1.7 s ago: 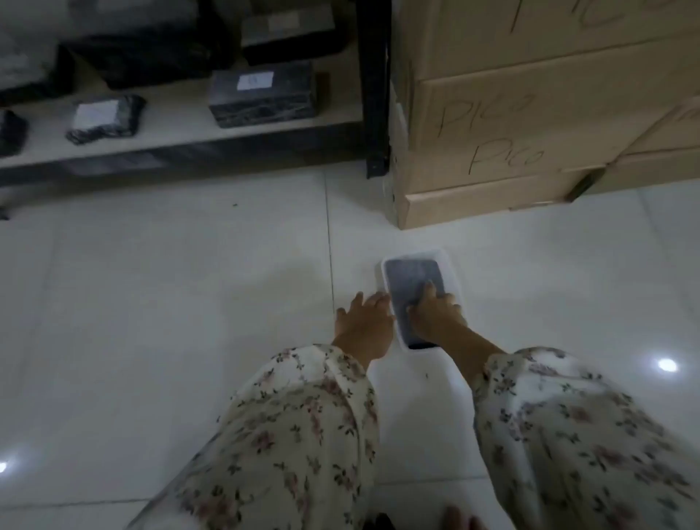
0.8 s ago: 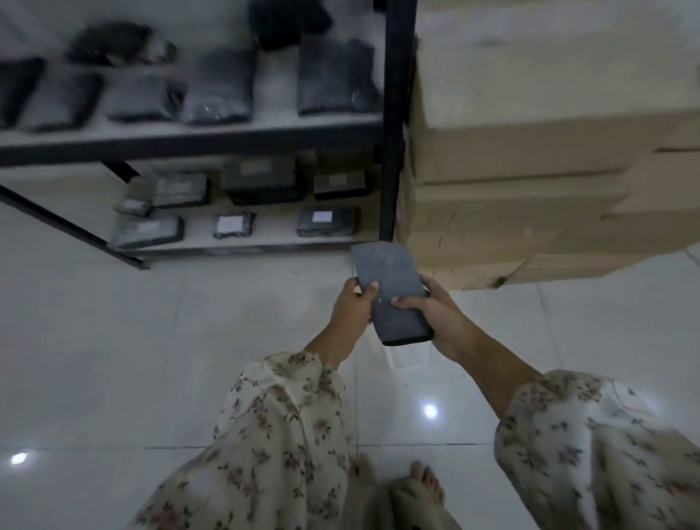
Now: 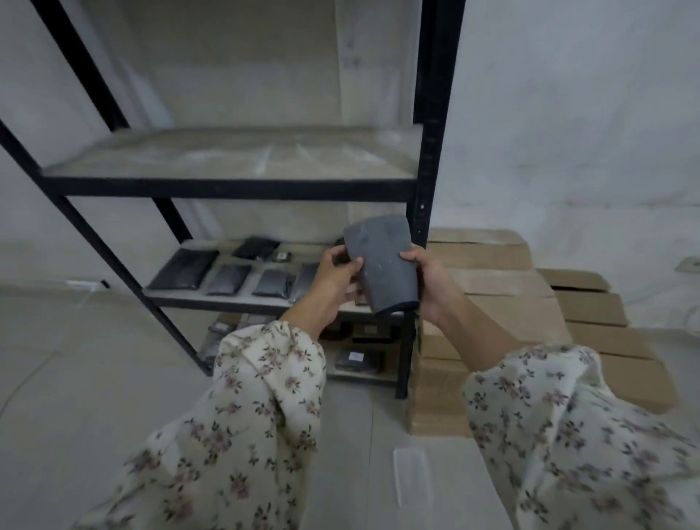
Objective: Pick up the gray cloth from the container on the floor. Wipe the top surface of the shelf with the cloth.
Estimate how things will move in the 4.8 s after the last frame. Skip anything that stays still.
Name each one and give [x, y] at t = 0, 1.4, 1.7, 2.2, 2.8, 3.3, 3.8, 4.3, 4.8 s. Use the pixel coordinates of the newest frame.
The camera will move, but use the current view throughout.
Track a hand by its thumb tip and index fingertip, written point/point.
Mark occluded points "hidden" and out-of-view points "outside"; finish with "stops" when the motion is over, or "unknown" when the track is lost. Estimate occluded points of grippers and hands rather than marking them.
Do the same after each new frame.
gray cloth: [384, 263] [355, 151] [388, 148] [378, 143] [398, 127] [368, 131] [363, 135] [331, 173] [327, 167]
left hand: [362, 259]/[354, 248] [330, 160]/[332, 147] [329, 159]/[331, 147] [332, 149]/[336, 140] [334, 148]/[340, 137] [335, 147]/[340, 137] [331, 146]/[335, 138] [304, 165]/[313, 150] [304, 167]/[311, 153]
right hand: [396, 254]/[388, 252] [354, 143]/[359, 136] [384, 150]/[384, 134] [369, 131]/[383, 133] [394, 111]/[407, 114] [365, 126]/[368, 126] [359, 136]/[353, 136] [326, 169]/[317, 169] [323, 157]/[317, 157]

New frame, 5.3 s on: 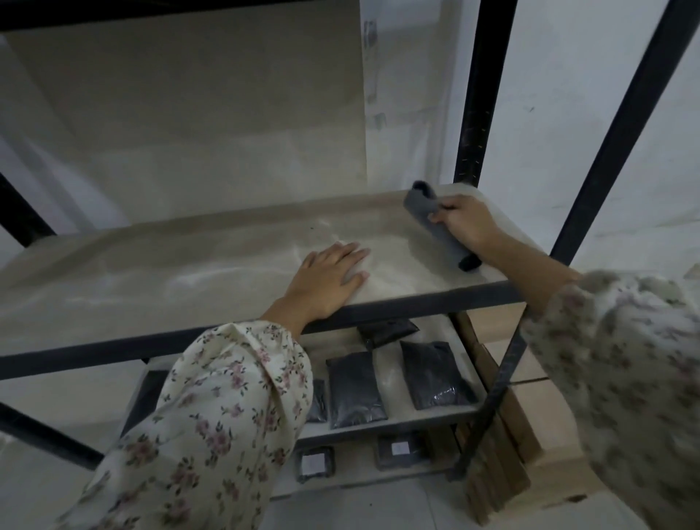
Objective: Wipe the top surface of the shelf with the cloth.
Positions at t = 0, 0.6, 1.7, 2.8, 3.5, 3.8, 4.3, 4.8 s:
gray cloth: [439, 226] [436, 298] [402, 248] [353, 211] [355, 227] [341, 212] [353, 224] [324, 215]
left hand: [364, 271]/[367, 246] [363, 269]/[363, 243] [363, 267]/[364, 245] [342, 248]/[338, 226] [327, 258]/[327, 239] [325, 259]/[326, 241] [295, 274]/[301, 259] [298, 224]/[300, 210]
right hand: [434, 213]/[425, 216] [419, 293]/[400, 288] [401, 248]/[388, 243] [345, 205]/[345, 210] [343, 223]/[336, 228] [335, 211]/[329, 212] [343, 214]/[336, 216] [328, 204]/[323, 194]

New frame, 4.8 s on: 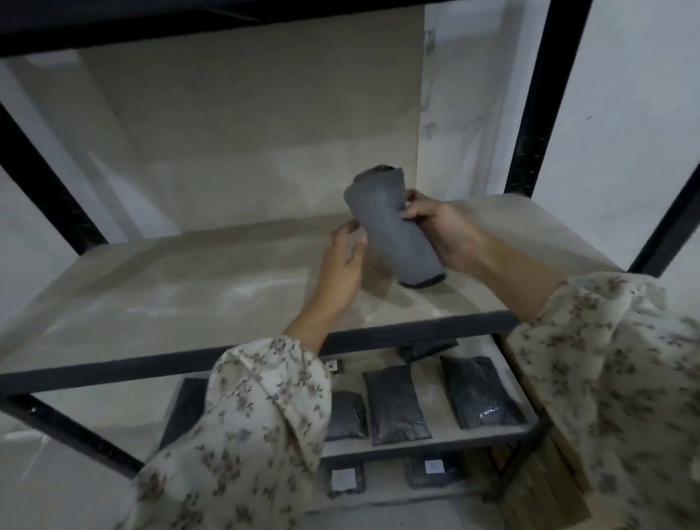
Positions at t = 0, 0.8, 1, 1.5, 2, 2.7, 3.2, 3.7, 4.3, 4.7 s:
gray cloth: [392, 227] [365, 249] [395, 291] [392, 245] [384, 242] [396, 217] [452, 300] [477, 294] [490, 306] [468, 262]
left hand: [361, 236]/[359, 222] [381, 260]/[380, 236] [401, 299]/[406, 285] [411, 252]/[405, 237] [396, 247]/[391, 232] [405, 223]/[394, 214] [463, 314]/[457, 297] [482, 303]/[476, 293] [490, 315]/[485, 306] [443, 246]/[438, 248]
right hand: [396, 216]/[392, 206] [448, 268]/[444, 256] [452, 265]/[443, 255] [476, 312]/[450, 256] [475, 333]/[456, 251] [468, 333]/[459, 251] [495, 334]/[471, 260] [506, 330]/[484, 259] [507, 331]/[482, 269] [456, 252]/[448, 246]

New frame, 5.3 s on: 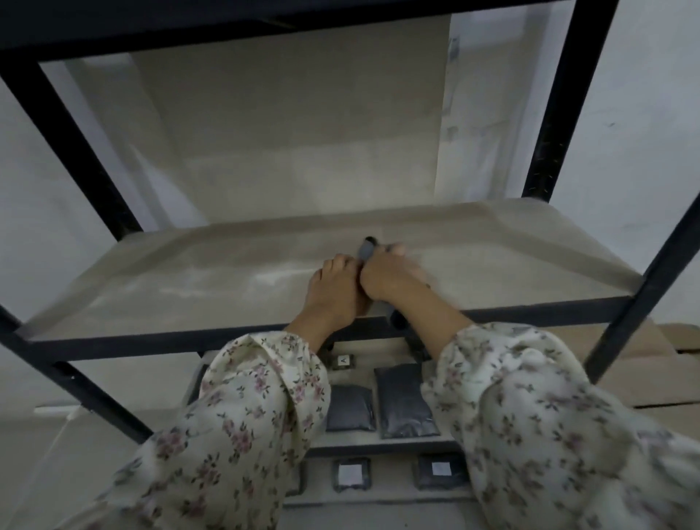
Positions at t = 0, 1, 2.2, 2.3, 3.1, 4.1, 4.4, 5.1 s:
gray cloth: [375, 268] [350, 233] [335, 278] [344, 278] [321, 308] [330, 263] [336, 323] [344, 219]
left hand: [366, 284]/[361, 261] [321, 264]/[328, 247] [288, 282]/[294, 269] [288, 281]/[296, 269] [287, 287]/[296, 269] [283, 296]/[293, 274] [282, 296]/[293, 273] [292, 273]/[298, 251]
right hand: [376, 269]/[389, 248] [328, 218]/[341, 223] [321, 281]/[310, 272] [323, 274]/[312, 264] [313, 317]/[301, 304] [316, 265]/[318, 259] [314, 330]/[304, 318] [330, 218]/[333, 216]

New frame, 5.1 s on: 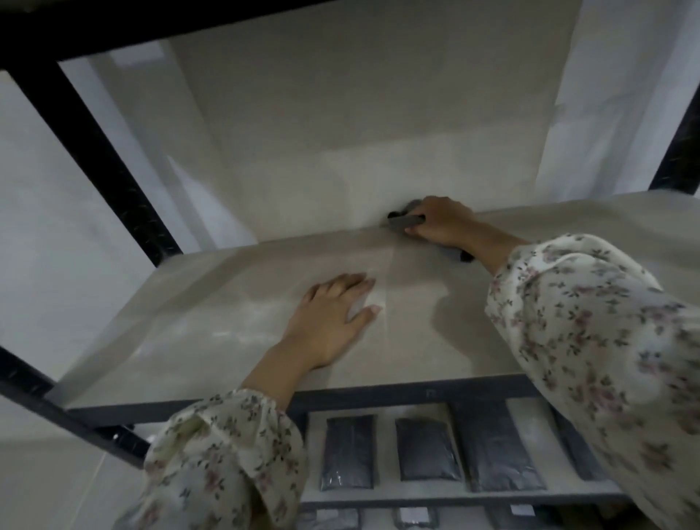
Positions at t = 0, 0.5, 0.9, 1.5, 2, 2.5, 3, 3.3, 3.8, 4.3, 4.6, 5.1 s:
gray cloth: [421, 228] [386, 318] [426, 334] [392, 326] [389, 251] [382, 389] [406, 256] [346, 258] [337, 265] [335, 304] [317, 244] [264, 232]
left hand: [375, 305]/[375, 275] [338, 336]/[340, 305] [339, 332]/[343, 301] [336, 329]/[341, 299] [337, 327]/[343, 299] [330, 330]/[338, 304] [333, 323]/[337, 295] [331, 321]/[339, 292] [331, 316]/[335, 288] [276, 293]/[296, 291] [275, 245]/[286, 237] [279, 216]/[276, 197]
right hand: [406, 228]/[406, 225] [370, 324]/[350, 308] [393, 335]/[378, 321] [380, 333]/[362, 316] [367, 253]/[364, 241] [379, 404]/[351, 379] [396, 223]/[418, 234] [325, 243]/[340, 250] [311, 265]/[312, 261] [316, 312]/[306, 304] [310, 211]/[303, 223] [353, 268]/[361, 261]

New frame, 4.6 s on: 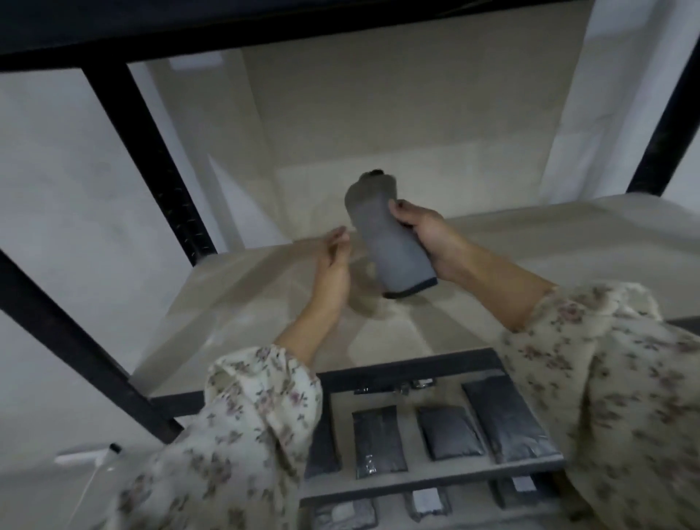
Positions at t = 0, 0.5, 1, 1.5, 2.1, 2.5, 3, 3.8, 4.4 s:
gray cloth: [388, 234] [321, 228] [359, 255] [371, 278] [404, 331] [377, 265] [433, 311] [386, 261] [393, 286]
left hand: [345, 236]/[348, 230] [340, 212]/[331, 196] [373, 261]/[366, 241] [383, 290]/[383, 267] [419, 336]/[421, 319] [396, 267]/[387, 247] [445, 322]/[441, 302] [398, 264]/[394, 245] [382, 251]/[386, 258]
right hand: [382, 205]/[376, 215] [404, 259]/[407, 253] [412, 268]/[414, 250] [420, 284]/[416, 262] [430, 279]/[420, 265] [430, 276]/[422, 264] [439, 287]/[425, 273] [434, 281]/[423, 268] [413, 261]/[396, 269]

